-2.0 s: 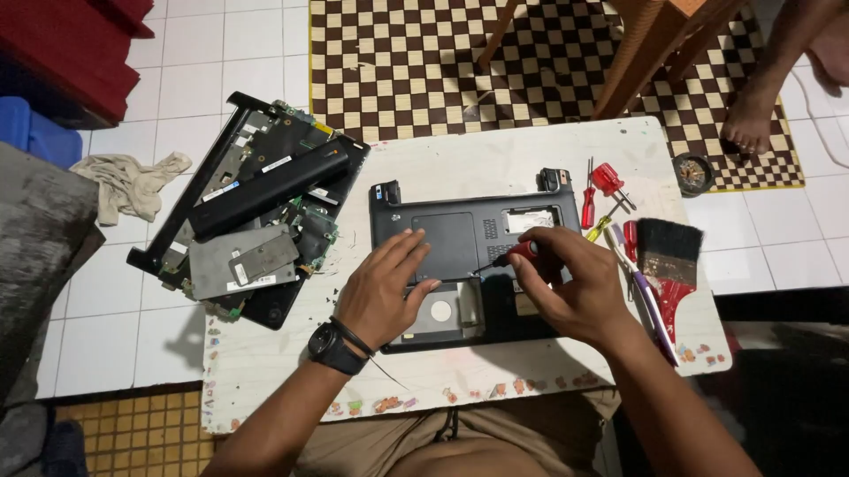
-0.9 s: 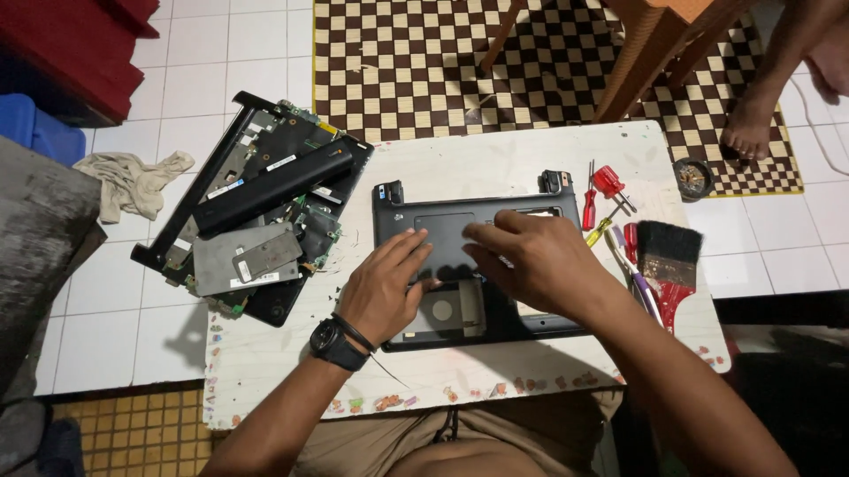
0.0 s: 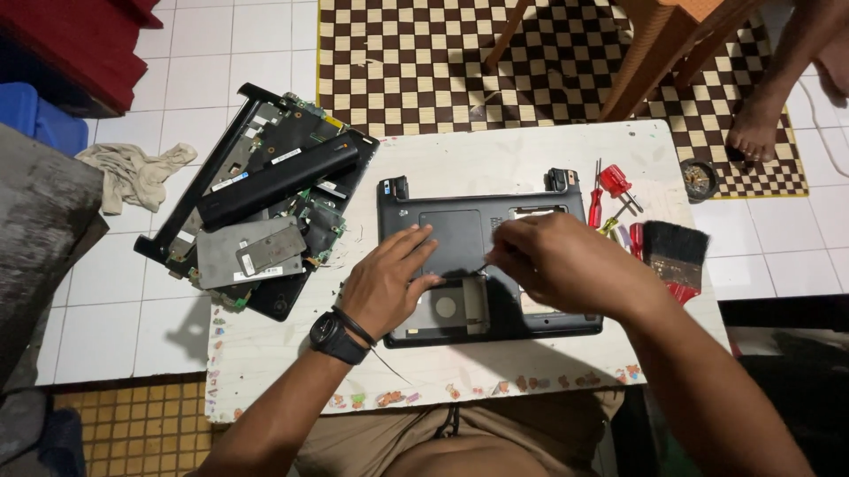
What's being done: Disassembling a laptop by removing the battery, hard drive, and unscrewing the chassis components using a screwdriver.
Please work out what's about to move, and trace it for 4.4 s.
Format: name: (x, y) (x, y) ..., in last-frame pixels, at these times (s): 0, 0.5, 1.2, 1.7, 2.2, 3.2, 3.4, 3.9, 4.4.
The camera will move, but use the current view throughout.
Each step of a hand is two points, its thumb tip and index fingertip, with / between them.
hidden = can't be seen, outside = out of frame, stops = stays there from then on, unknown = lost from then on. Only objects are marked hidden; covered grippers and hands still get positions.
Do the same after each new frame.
red and black screwdriver: (494, 257) (494, 257) (494, 256) (494, 258) (498, 256) (442, 261) (437, 261) (431, 258) (419, 258)
left hand: (434, 277)/(435, 243) (426, 279)/(434, 245) (427, 278)/(432, 245) (425, 278)/(432, 245) (425, 279)/(432, 245) (424, 279)/(432, 244) (426, 278)/(434, 242) (425, 278)/(434, 243) (438, 273)/(429, 263)
right hand: (499, 267)/(510, 274) (488, 278)/(491, 271) (499, 282)/(497, 271) (490, 259)/(504, 259) (485, 257)/(528, 268) (449, 263)/(450, 254) (443, 274)/(435, 265) (440, 258)/(432, 248) (436, 267)/(452, 266)

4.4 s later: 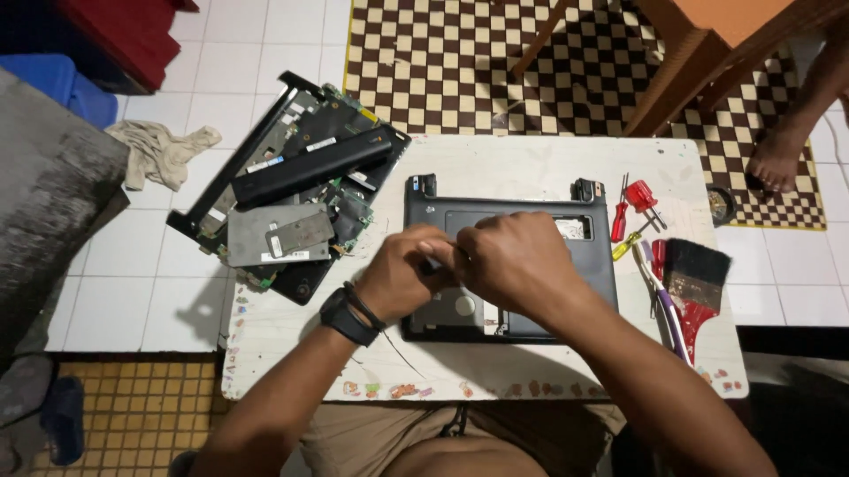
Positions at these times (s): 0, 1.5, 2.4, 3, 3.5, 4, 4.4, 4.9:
red and black screwdriver: (448, 254) (456, 251) (449, 249) (467, 259) (527, 257) stops
left hand: (463, 271)/(454, 261) (453, 263)/(443, 276) (448, 278)/(447, 250) (448, 275)/(452, 256) (447, 276)/(452, 251) (447, 277)/(452, 251) (447, 277)/(451, 253) (510, 288)/(497, 261)
right hand: (465, 264)/(479, 264) (449, 268)/(452, 257) (457, 253)/(459, 256) (481, 258)/(477, 254) (542, 255)/(528, 239) (541, 261)/(524, 254) (520, 255)/(550, 269) (508, 234)/(539, 254)

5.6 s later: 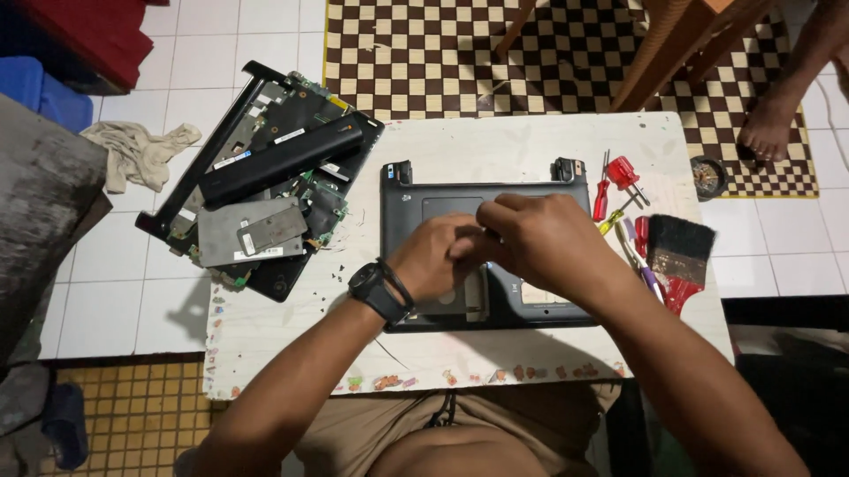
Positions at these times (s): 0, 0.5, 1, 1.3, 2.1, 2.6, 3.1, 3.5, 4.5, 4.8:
red and black screwdriver: (490, 235) (489, 238) (488, 235) (487, 237) (490, 233) (489, 237) (490, 239) (488, 241) (660, 204) (681, 227)
left hand: (482, 249)/(480, 254) (484, 239)/(477, 254) (481, 254)/(471, 259) (479, 257)/(471, 260) (485, 256)/(483, 255) (486, 256)/(481, 261) (480, 260)/(478, 263) (483, 258)/(477, 266) (471, 262)/(464, 203) (465, 270)/(459, 207)
right hand: (478, 244)/(490, 233) (490, 257)/(499, 242) (484, 260)/(499, 237) (483, 248)/(496, 236) (490, 251)/(497, 243) (490, 254)/(492, 245) (496, 251)/(502, 250) (491, 254)/(491, 248) (704, 221)/(708, 212) (722, 249)/(722, 250)

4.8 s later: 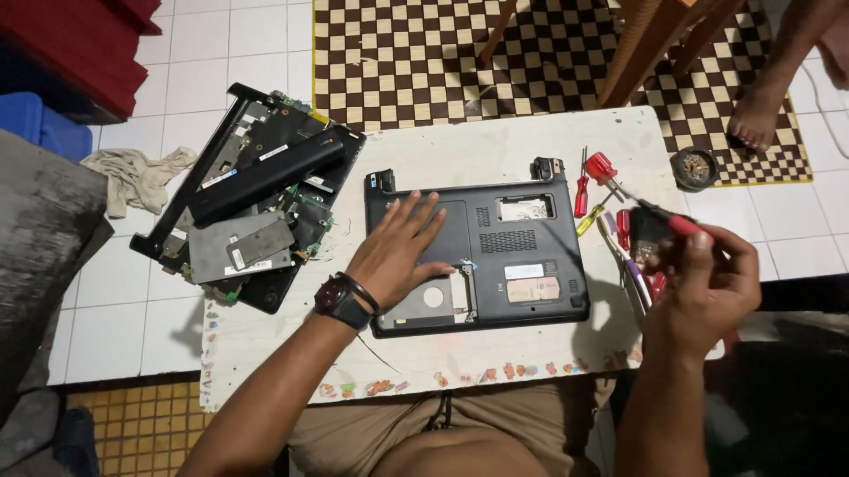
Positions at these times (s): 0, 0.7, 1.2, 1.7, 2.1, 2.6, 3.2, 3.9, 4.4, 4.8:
red and black screwdriver: (659, 215) (598, 256) (587, 257) (588, 259) (617, 238) (623, 150) (644, 158) (636, 167) (638, 166) (630, 171)
small laptop cover plate: (260, 246) (260, 246) (264, 242) (261, 237) (348, 210) (528, 207) (539, 205) stops
left hand: (454, 270)/(445, 209) (245, 226)/(238, 207) (282, 257)/(265, 228) (266, 251)/(264, 244) (355, 217)/(351, 205) (517, 193)/(539, 172) (544, 194)/(554, 187) (530, 180)/(529, 176) (568, 193)/(574, 195) (553, 218)/(560, 190)
right hand: (700, 233)/(700, 235) (616, 281)/(627, 274) (612, 281)/(621, 275) (614, 282)/(621, 275) (642, 253)/(651, 246) (660, 147)/(663, 142) (681, 155)/(684, 148) (675, 167)/(679, 159) (679, 168)/(681, 158) (671, 172)/(672, 163)

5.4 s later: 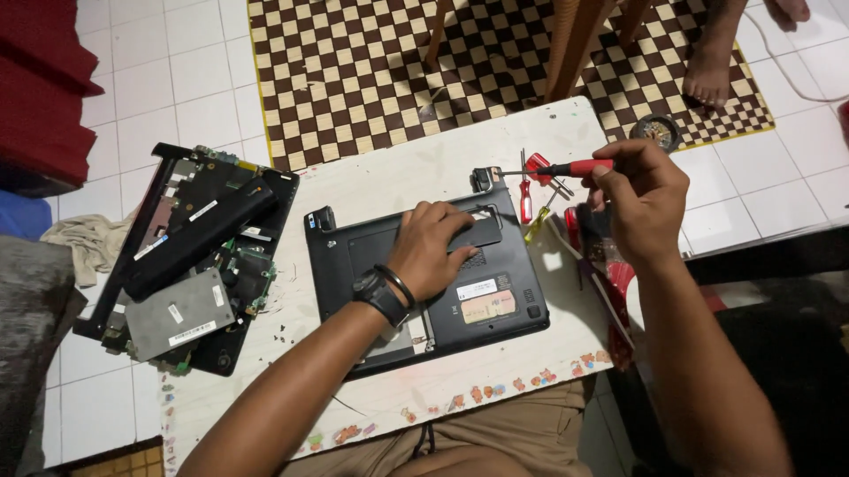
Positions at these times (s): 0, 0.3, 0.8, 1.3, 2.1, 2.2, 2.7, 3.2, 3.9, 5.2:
red and black screwdriver: (560, 170) (562, 167) (562, 168) (561, 170) (532, 187) (525, 192) (503, 208) (491, 208) (485, 207) (484, 196)
left hand: (472, 251)/(470, 224) (470, 244)/(469, 212) (477, 240)/(473, 217) (474, 239)/(465, 214) (470, 244)/(460, 225) (467, 239)/(464, 227) (457, 235)/(458, 223) (457, 236)/(457, 225) (457, 236)/(457, 225) (478, 221)/(479, 218)
right hand: (598, 165)/(598, 155) (603, 162)/(601, 151) (603, 162)/(602, 153) (601, 166)/(600, 154) (553, 178)/(553, 162) (547, 181)/(543, 167) (521, 197)/(516, 186) (505, 202)/(499, 190) (503, 211)/(487, 197) (473, 216)/(501, 200)

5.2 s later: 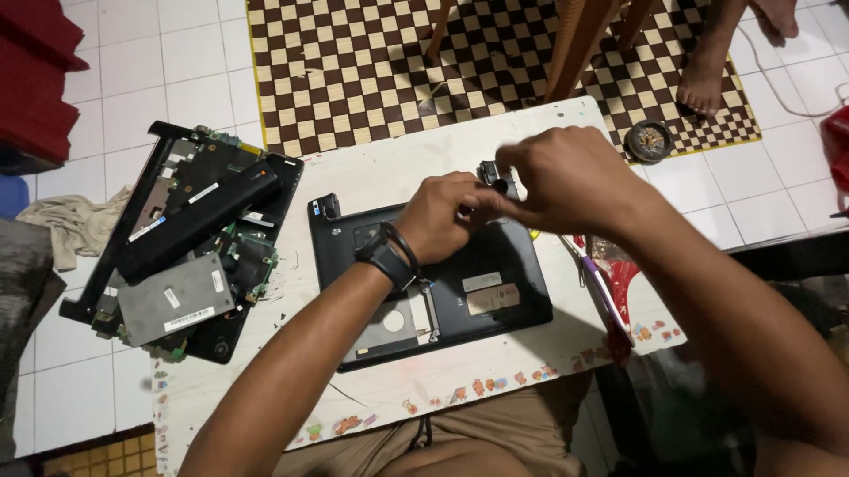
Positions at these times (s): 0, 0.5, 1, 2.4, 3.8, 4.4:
red and black screwdriver: (497, 189) (492, 192) (493, 194) (485, 207) (507, 263) (481, 274)
large grey drive bay cover: (176, 299) (176, 299) (176, 299) (176, 299) (172, 300) (153, 311)
left hand: (487, 215)/(488, 212) (493, 217)/(497, 213) (496, 221)/(494, 195) (475, 235)/(479, 215) (226, 311)/(161, 274) (163, 327)/(170, 302)
right hand: (486, 209)/(513, 194) (497, 204)/(491, 194) (495, 210)/(494, 203) (492, 205)/(500, 206) (536, 265)/(539, 253) (508, 276)/(509, 264)

